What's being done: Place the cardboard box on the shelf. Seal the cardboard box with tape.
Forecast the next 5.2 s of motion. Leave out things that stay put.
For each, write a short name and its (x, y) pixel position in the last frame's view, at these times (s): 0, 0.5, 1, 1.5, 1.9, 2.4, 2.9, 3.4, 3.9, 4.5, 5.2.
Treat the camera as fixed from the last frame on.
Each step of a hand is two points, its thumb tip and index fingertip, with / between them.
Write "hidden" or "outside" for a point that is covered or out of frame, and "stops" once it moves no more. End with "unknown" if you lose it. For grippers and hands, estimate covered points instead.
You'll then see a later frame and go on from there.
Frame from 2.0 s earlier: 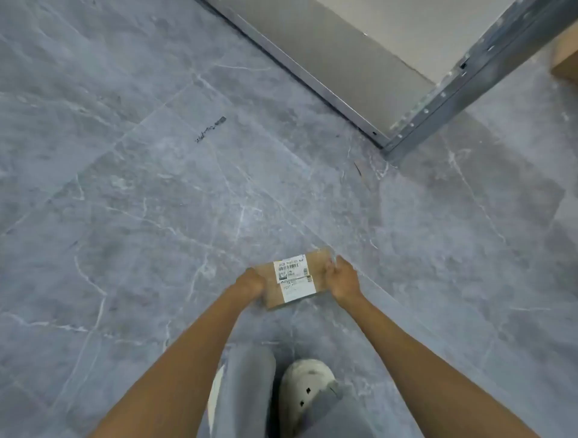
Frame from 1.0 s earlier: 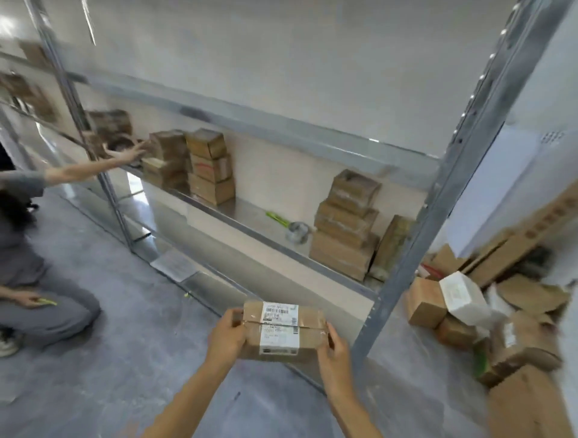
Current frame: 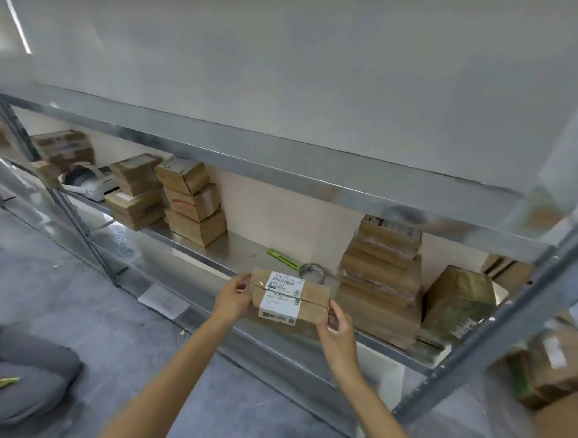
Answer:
small cardboard box with white shipping label: (288, 300) (266, 261) (262, 261) (261, 258) (257, 259) (256, 259) (259, 260) (255, 256) stops
roll of clear tape: (312, 274) (312, 274) (312, 274) (312, 274) (312, 274) (312, 274) (312, 274) (313, 267) (285, 238) (285, 238) (262, 276)
left hand: (254, 286)/(252, 275) (244, 262)/(246, 248) (243, 257)/(242, 246) (243, 253)/(247, 248) (238, 248)/(234, 254) (233, 265)/(237, 253) (244, 255)/(242, 250) (245, 251)/(246, 236) (278, 234)/(284, 222) (284, 219)/(284, 222) (287, 242)/(287, 241)
right hand: (317, 313)/(327, 297) (285, 279)/(298, 265) (281, 276)/(287, 272) (286, 265)/(290, 271) (282, 272)/(287, 273) (274, 278)/(282, 272) (303, 289)/(302, 278) (305, 270)/(305, 269) (277, 244)/(277, 236) (275, 232)/(269, 237) (269, 258)/(251, 271)

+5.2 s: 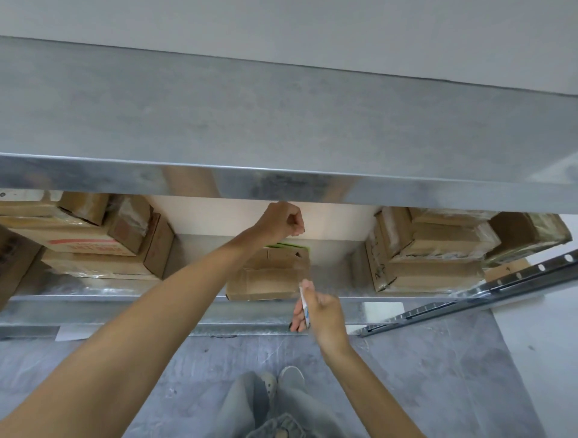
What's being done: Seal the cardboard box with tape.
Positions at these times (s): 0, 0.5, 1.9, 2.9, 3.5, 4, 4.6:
small cardboard box with white shipping label: (268, 275) (268, 275) (267, 271) (272, 276) (272, 272) (271, 269) (270, 262)
left hand: (298, 232)/(299, 231) (293, 239)/(297, 244) (294, 246)/(301, 252) (295, 274)/(292, 247) (293, 264)/(295, 249) (305, 268)/(305, 252) (300, 233)/(294, 241)
right hand: (303, 279)/(294, 314) (303, 282)/(292, 317) (299, 287)/(295, 316) (317, 287)/(309, 320) (307, 284)/(300, 311) (306, 288)/(299, 311) (303, 274)/(296, 294)

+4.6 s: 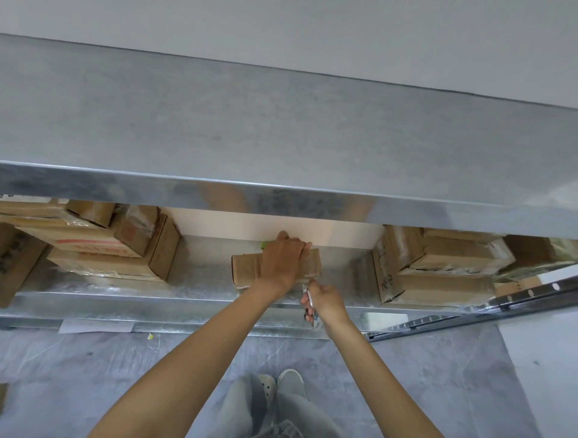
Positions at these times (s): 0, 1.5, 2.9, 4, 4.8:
small cardboard box with white shipping label: (276, 270) (276, 281) (272, 286) (278, 287) (278, 278)
roll of clear tape: (312, 307) (311, 327) (307, 327) (313, 329) (305, 323)
left hand: (307, 240)/(300, 248) (289, 270)/(299, 247) (292, 252)/(299, 257) (293, 275)/(299, 261) (312, 279)/(300, 267)
right hand: (309, 283)/(301, 304) (314, 303)/(302, 336) (305, 292)/(296, 321) (315, 304)/(308, 339) (305, 297)/(300, 325)

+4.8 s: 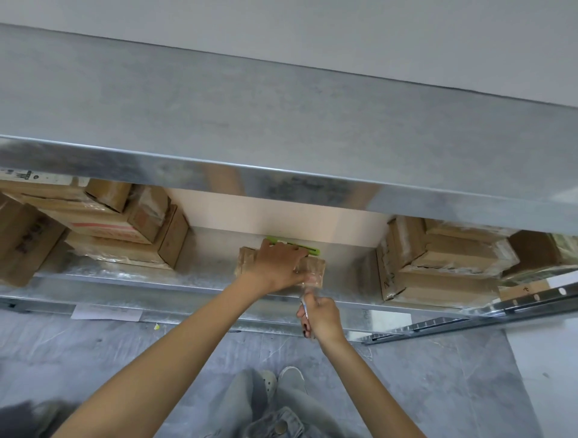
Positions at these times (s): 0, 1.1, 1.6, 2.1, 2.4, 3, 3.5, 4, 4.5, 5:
small cardboard box with white shipping label: (281, 270) (274, 266) (263, 266) (263, 269) (262, 266) (264, 258) (272, 330) stops
roll of clear tape: (306, 315) (304, 302) (293, 301) stops
green utility knife: (294, 245) (294, 245) (313, 249) (314, 254) (331, 248) (357, 271) (328, 252) (335, 279) (318, 273) (309, 271)
left hand: (314, 273)/(303, 260) (301, 242)/(291, 256) (291, 240)/(283, 252) (290, 240)/(285, 249) (290, 239)/(286, 249) (281, 256)/(286, 250) (319, 278)/(317, 247) (292, 281)/(295, 258) (266, 278)/(270, 265) (264, 289)/(269, 278)
right hand: (307, 290)/(300, 317) (319, 285)/(304, 301) (318, 256)/(313, 251) (313, 257)/(316, 256) (341, 251)/(344, 251) (366, 242)/(360, 239) (344, 229)/(340, 231) (337, 258)/(329, 254) (318, 279)/(305, 258) (321, 286)/(311, 270)

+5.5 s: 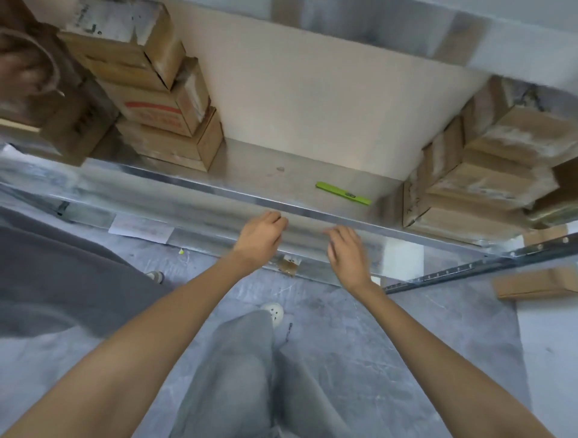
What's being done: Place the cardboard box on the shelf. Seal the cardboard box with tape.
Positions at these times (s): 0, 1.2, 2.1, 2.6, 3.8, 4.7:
small cardboard box with white shipping label: (289, 265) (289, 265) (292, 272) (282, 272) (295, 205) (284, 155)
roll of clear tape: (317, 210) (317, 210) (284, 267) (268, 294) (295, 266) (311, 200)
left hand: (269, 235)/(279, 231) (275, 271)/(276, 265) (288, 284)/(285, 278) (269, 282)/(271, 279) (269, 212)/(281, 207) (292, 159)/(302, 125)
right hand: (334, 244)/(327, 233) (299, 275)/(300, 272) (297, 278)/(302, 273) (291, 284)/(297, 275) (330, 198)/(319, 197) (352, 160)/(338, 176)

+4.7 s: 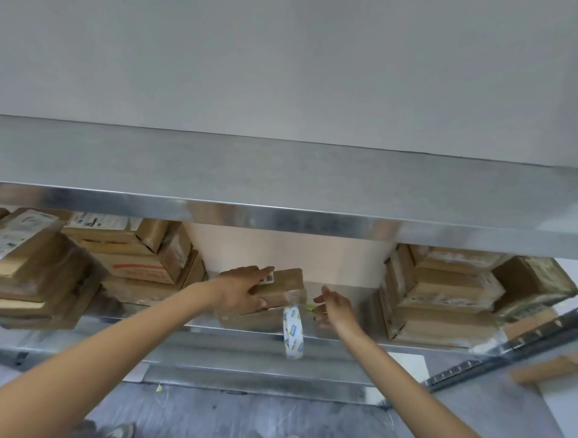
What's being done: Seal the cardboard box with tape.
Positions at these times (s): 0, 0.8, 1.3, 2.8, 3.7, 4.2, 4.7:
small cardboard box with white shipping label: (262, 294) (257, 286) (259, 284) (265, 276) stops
roll of clear tape: (293, 331) (284, 324) (285, 322) (291, 316) (281, 323) (282, 320) (286, 320)
green utility knife: (312, 307) (312, 307) (312, 307) (312, 307) (312, 307) (317, 310) (330, 298)
left hand: (269, 300)/(274, 264) (264, 293)/(266, 267) (262, 286)/(266, 261) (293, 296)/(286, 295) (290, 299)/(290, 297) (290, 295)/(290, 292) (291, 295)/(291, 295)
right hand: (324, 287)/(315, 303) (289, 317)/(287, 324) (286, 302)/(282, 321) (295, 306)/(285, 305) (316, 294)/(302, 273) (324, 314)/(327, 308) (328, 306)/(322, 293)

